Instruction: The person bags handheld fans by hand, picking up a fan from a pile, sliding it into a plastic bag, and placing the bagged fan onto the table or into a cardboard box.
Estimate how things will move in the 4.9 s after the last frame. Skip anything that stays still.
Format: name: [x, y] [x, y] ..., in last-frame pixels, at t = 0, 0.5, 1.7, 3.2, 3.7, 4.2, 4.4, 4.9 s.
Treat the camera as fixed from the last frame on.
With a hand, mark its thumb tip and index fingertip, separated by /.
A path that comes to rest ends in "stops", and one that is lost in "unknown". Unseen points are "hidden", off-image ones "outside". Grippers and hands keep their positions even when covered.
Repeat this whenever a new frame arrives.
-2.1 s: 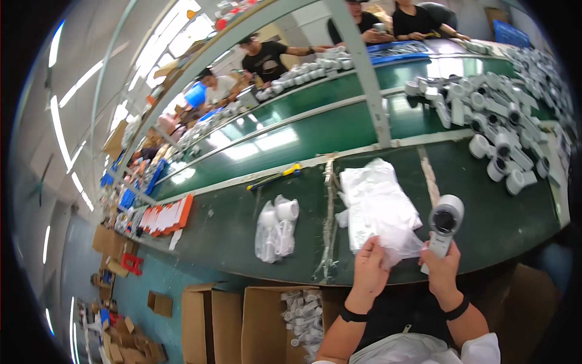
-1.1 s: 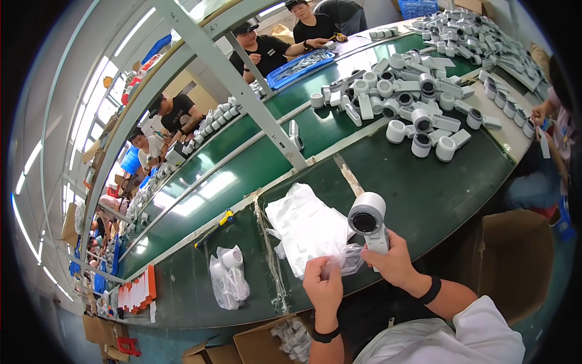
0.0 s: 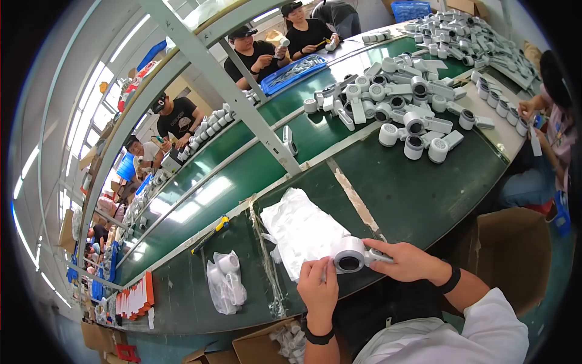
white handheld fan: [356, 258] [353, 245] [345, 234] [202, 323] [213, 292] [208, 290] stops
clear plastic bag: [335, 256] [335, 240] [346, 240] [208, 325] [213, 293] [208, 292] stops
clear plastic bag: hidden hidden hidden hidden hidden [210, 321] [257, 300] [307, 271]
left hand: [331, 262]/[327, 257] [360, 269]/[357, 267] [362, 275]/[360, 272] [217, 332]/[219, 336] [215, 301]/[211, 309] [201, 344]/[198, 345] [228, 326]/[224, 323] [269, 288]/[268, 282]
right hand: [373, 268]/[364, 242] [365, 258]/[368, 226] [355, 248]/[355, 226] [357, 270]/[357, 267] [359, 268]/[359, 266] [370, 255]/[369, 251] [421, 186]/[421, 176] [456, 155]/[448, 141]

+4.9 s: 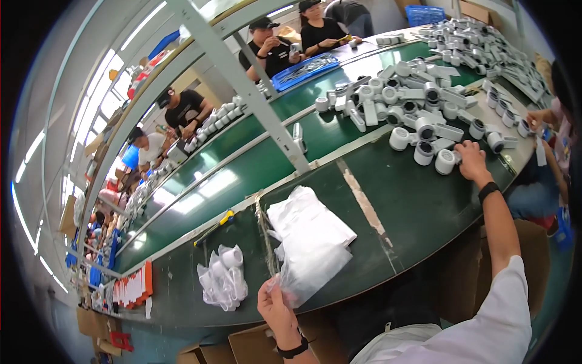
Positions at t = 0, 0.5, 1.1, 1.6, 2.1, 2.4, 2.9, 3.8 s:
white handheld fan: [449, 159] [414, 215] [360, 246] [385, 272] [371, 271] [371, 288] [361, 266] [342, 257]
clear plastic bag: [312, 270] [302, 276] [339, 273] [339, 266] [349, 257] [349, 260] [345, 259] [345, 263]
left hand: [273, 285]/[272, 279] [296, 287]/[282, 275] [333, 279]/[324, 264] [317, 267]/[319, 266] [341, 269]/[342, 265] [339, 267]/[342, 263] [346, 270]/[345, 264] [357, 282]/[349, 262]
right hand: [465, 164]/[458, 149] [413, 244]/[411, 224] [356, 270]/[355, 254] [387, 288]/[382, 263] [388, 285]/[372, 249] [390, 291]/[372, 254] [375, 281]/[365, 248] [354, 276]/[354, 254]

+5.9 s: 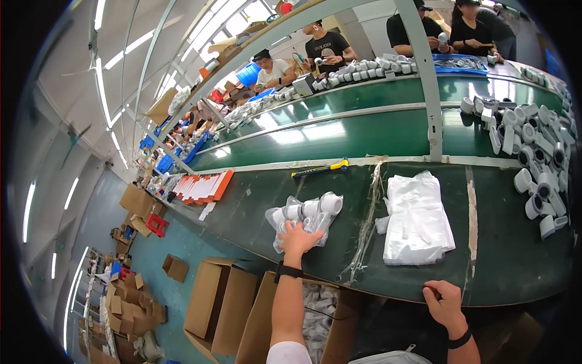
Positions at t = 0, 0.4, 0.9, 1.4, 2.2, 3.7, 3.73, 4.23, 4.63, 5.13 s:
white handheld fan: [294, 217] [294, 217] [290, 218] [289, 219] [239, 273] hidden hidden hidden hidden hidden
clear plastic bag: [294, 215] [294, 215] [290, 218] [289, 218] [238, 271] hidden hidden hidden hidden hidden
white handheld fan: [278, 223] [279, 220] [279, 222] [279, 222] [234, 278] hidden hidden hidden hidden hidden
clear plastic bag: [276, 225] [278, 223] [277, 224] [278, 223] [232, 277] hidden hidden hidden hidden hidden
pair of bagged white fans: [321, 214] [321, 214] [317, 215] [317, 215] [260, 265] [307, 323] [309, 320] hidden hidden hidden
left hand: [320, 233]/[301, 224] [320, 233]/[301, 223] [319, 235]/[299, 227] [318, 234]/[299, 228] [273, 289]/[254, 287] [305, 332]/[306, 335] [306, 330]/[307, 333] [277, 287]/[275, 284] [333, 245]/[330, 240] [334, 239]/[335, 239]
right hand: [426, 289]/[428, 285] [426, 289]/[428, 285] [427, 289]/[429, 285] [429, 287]/[430, 284] [434, 282]/[435, 280] [336, 287]/[334, 271] [336, 287]/[335, 270] [327, 279]/[333, 272] [387, 294]/[390, 285] [530, 246]/[537, 237]

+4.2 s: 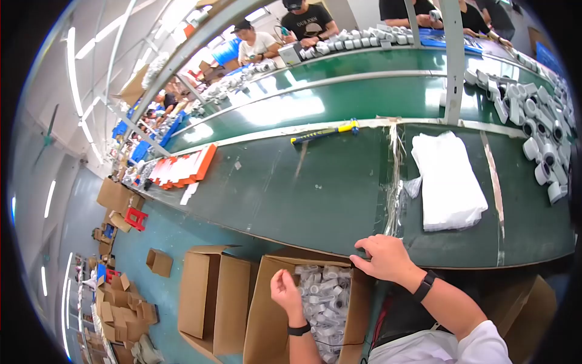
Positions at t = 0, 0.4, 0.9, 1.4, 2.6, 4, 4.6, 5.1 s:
white handheld fan: [557, 191] [557, 191] [557, 191] [548, 199] [492, 211] [485, 231] [495, 209] [473, 220]
clear plastic bag: hidden hidden hidden hidden [489, 218] [502, 217] [510, 210] [484, 224]
left hand: [286, 273]/[283, 270] [357, 216]/[353, 210] [354, 210]/[354, 209] [358, 208]/[358, 207] [453, 210]/[450, 209] [461, 219]/[460, 216] [473, 271]/[479, 259] [455, 248]/[451, 229]
right hand: [355, 257]/[361, 248] [432, 264]/[436, 253] [543, 209]/[548, 202] [556, 207]/[556, 198] [468, 238]/[479, 223] [476, 252]/[474, 224] [477, 231]/[486, 206] [470, 238]/[477, 223]

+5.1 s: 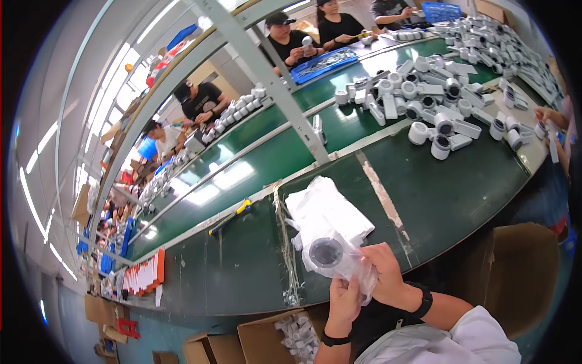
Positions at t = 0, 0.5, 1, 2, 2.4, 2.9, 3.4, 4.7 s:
white handheld fan: [336, 259] [236, 272] stops
clear plastic bag: [340, 263] [242, 272] [239, 269] [240, 275] stops
white handheld fan: [446, 146] [446, 146] [446, 146] [416, 203] [377, 231] [390, 230] [377, 273] [364, 244]
clear plastic bag: hidden hidden hidden [335, 248] [355, 257] [356, 254] [362, 245] [351, 240]
left hand: [354, 275]/[349, 259] [253, 288]/[239, 280] [249, 279]/[226, 275] [334, 248]/[329, 247] [353, 253]/[353, 251] [338, 254]/[339, 247] [344, 247]/[349, 245] [351, 253]/[346, 259]
right hand: [358, 265]/[359, 251] [369, 273]/[370, 264] [456, 158]/[459, 141] [412, 233]/[409, 218] [364, 255]/[368, 244] [378, 250]/[379, 237] [399, 284]/[390, 242] [374, 263]/[373, 238]

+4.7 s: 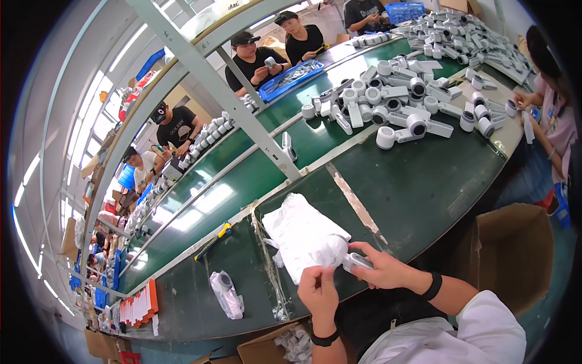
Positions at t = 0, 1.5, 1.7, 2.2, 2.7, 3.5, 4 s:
white handheld fan: [342, 255] [345, 237] [345, 236] [336, 244] [294, 252] [332, 242] [320, 279]
clear plastic bag: [327, 253] [336, 241] [337, 244] [336, 247] [304, 260] [335, 254] [319, 287]
left hand: [329, 266]/[325, 271] [331, 275]/[329, 273] [347, 279]/[345, 279] [353, 284]/[343, 270] [317, 285]/[315, 274] [336, 288]/[337, 284] [304, 305]/[293, 296]
right hand: [354, 271]/[350, 248] [348, 245]/[343, 244] [351, 242]/[346, 244] [344, 253]/[344, 243] [350, 265]/[347, 258] [340, 268]/[334, 256] [341, 297]/[329, 287]

